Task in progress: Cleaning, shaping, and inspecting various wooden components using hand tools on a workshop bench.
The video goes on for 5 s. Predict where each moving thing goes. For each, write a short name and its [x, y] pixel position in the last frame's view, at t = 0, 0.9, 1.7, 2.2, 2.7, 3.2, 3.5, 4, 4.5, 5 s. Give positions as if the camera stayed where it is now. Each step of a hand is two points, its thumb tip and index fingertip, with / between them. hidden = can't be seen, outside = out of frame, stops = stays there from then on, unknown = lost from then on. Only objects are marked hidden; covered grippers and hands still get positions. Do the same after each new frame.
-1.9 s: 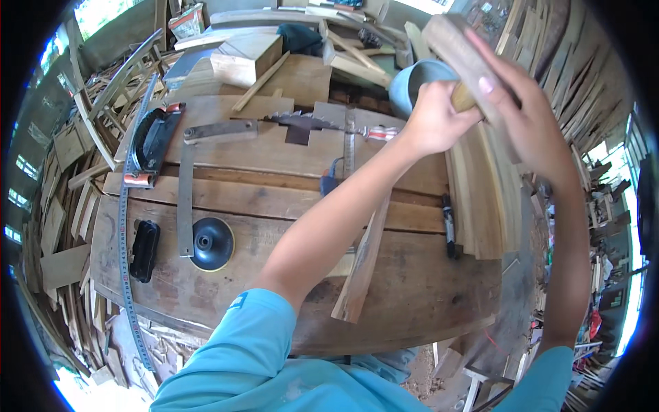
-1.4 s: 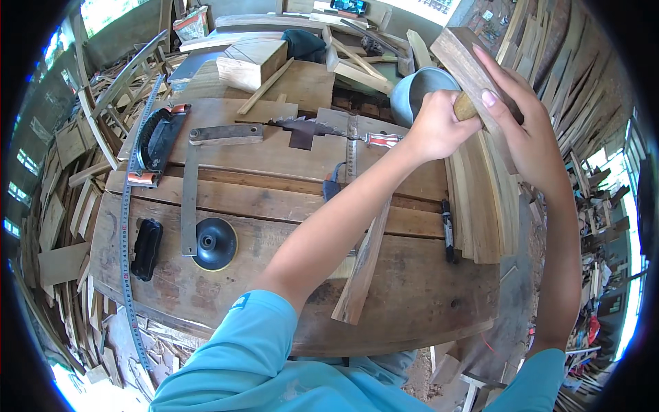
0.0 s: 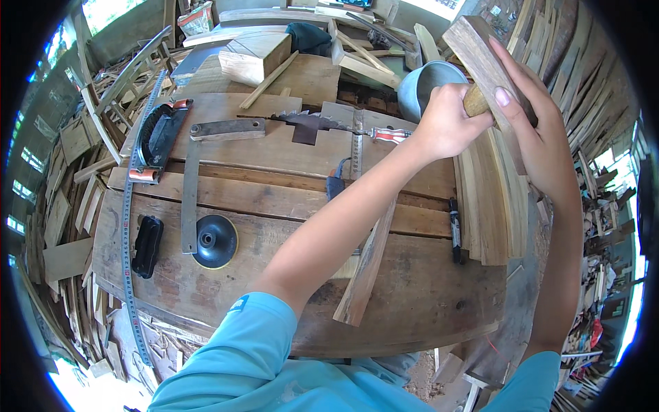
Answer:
thick wooden block: [491, 88] [523, 103] [497, 79] [599, 72] [485, 63] [563, 132] [466, 255] [454, 259] [441, 245] [441, 245]
wood-handled chisel: [472, 103] [472, 101] [477, 107] [476, 106] [468, 113] [471, 103] [443, 116] [430, 107] [430, 86] [383, 51]
narrow rough wooden strip: [373, 249] [373, 249] [373, 249] [373, 249] [373, 249] [373, 249] [373, 249] [373, 249] [384, 212] [385, 214]
left hand: [492, 116]/[485, 108] [485, 115]/[480, 113] [490, 120]/[484, 116] [487, 120]/[477, 119] [490, 118]/[487, 110] [485, 117]/[477, 114] [479, 103]/[470, 104] [467, 71]/[459, 88] outside/[413, 9] outside
right hand: [502, 90]/[492, 44] [522, 70]/[522, 33] [508, 84]/[495, 42] [549, 77]/[543, 37] [494, 96]/[475, 50] [570, 148]/[567, 102] [479, 259]/[476, 243] [462, 256]/[444, 247] [445, 244]/[439, 224] [430, 236]/[447, 199]

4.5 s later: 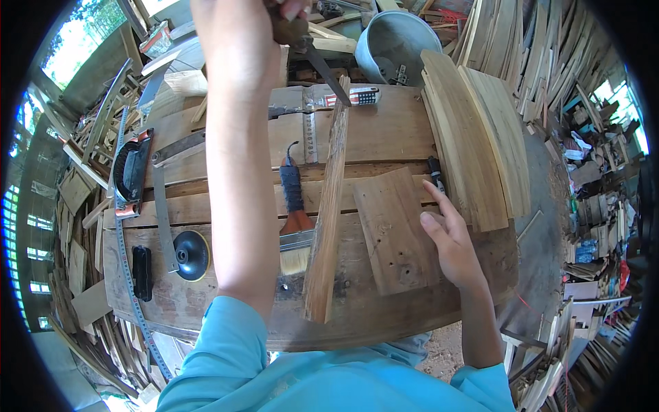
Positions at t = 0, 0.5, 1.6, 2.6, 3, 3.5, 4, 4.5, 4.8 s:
wood-handled chisel: [302, 43] [240, 30] [253, 28] [269, 43] [238, 48] [211, 52] [269, 65] [122, 32] [78, 77]
narrow rough wooden strip: [331, 196] [338, 196] [378, 198] [377, 207] [373, 208] [373, 203] [397, 197] [422, 197] [426, 200]
left hand: outside outside/[136, 15] outside/[144, 35] unknown
right hand: [425, 214]/[420, 190] [391, 212]/[411, 164] [384, 220]/[356, 210] [376, 202]/[353, 179] [371, 207]/[347, 183] [376, 214]/[354, 187] [410, 203]/[376, 170] [430, 193]/[406, 157] [432, 214]/[402, 170]

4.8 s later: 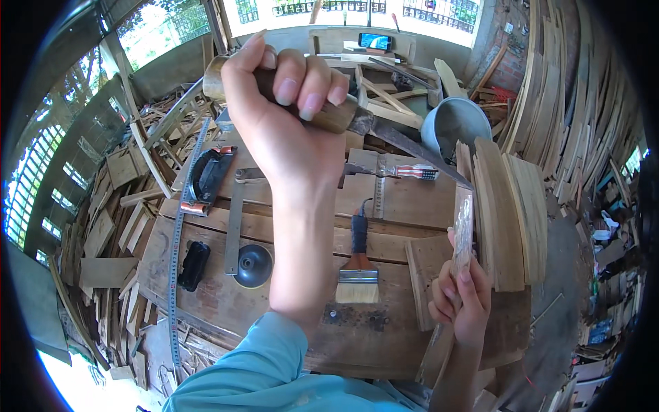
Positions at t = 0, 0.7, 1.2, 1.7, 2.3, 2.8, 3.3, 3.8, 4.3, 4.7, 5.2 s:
wood-handled chisel: [360, 121] [393, 167] [397, 208] [405, 208] stops
narrow rough wooden strip: [461, 263] [460, 263] [450, 266] [459, 264] [484, 260] [473, 269] [435, 340] [347, 411] outside [377, 411] [376, 408]
left hand: [241, 39]/[266, 72] [411, 113]/[399, 112] [420, 177]/[397, 167] [425, 129]/[409, 129] [421, 161]/[402, 153] [419, 145]/[400, 149] [402, 305]/[444, 301] [343, 388]/[333, 394] [340, 389]/[333, 397] [321, 389]/[321, 389] [319, 388]/[315, 390]
right hand: [468, 265]/[451, 233] [466, 268]/[450, 249] [454, 271]/[438, 252] [462, 266]/[442, 247] [483, 278]/[459, 263] [476, 279]/[453, 265] [439, 344]/[420, 342] outside outside outside outside

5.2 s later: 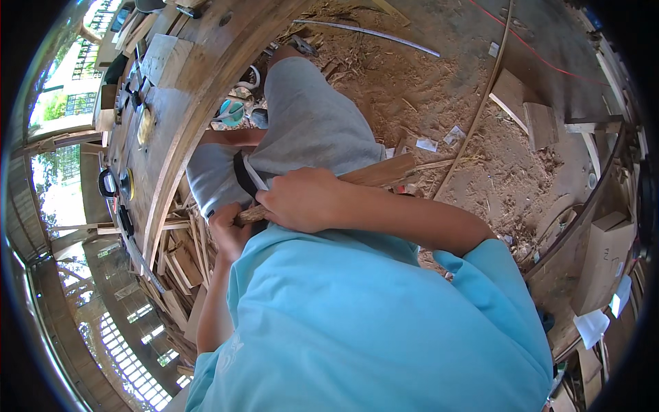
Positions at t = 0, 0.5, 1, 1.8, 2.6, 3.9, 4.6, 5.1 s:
narrow rough wooden strip: [324, 188] [294, 154] [119, 111] [147, 81] [146, 107] [135, 94] [134, 84] [131, 82]
left hand: [247, 215]/[238, 219] [230, 218]/[225, 216] [108, 151]/[113, 158] [154, 151]/[152, 143] [131, 167]/[135, 157] [187, 78]/[195, 84] [210, 85]/[220, 85] [210, 93]/[215, 92]
right hand: [269, 218]/[278, 206] [242, 205]/[251, 184] [121, 113]/[122, 99] [137, 85]/[150, 75] [137, 101]/[153, 89] [133, 89]/[142, 81] [127, 79]/[141, 76] [128, 74]/[140, 74]

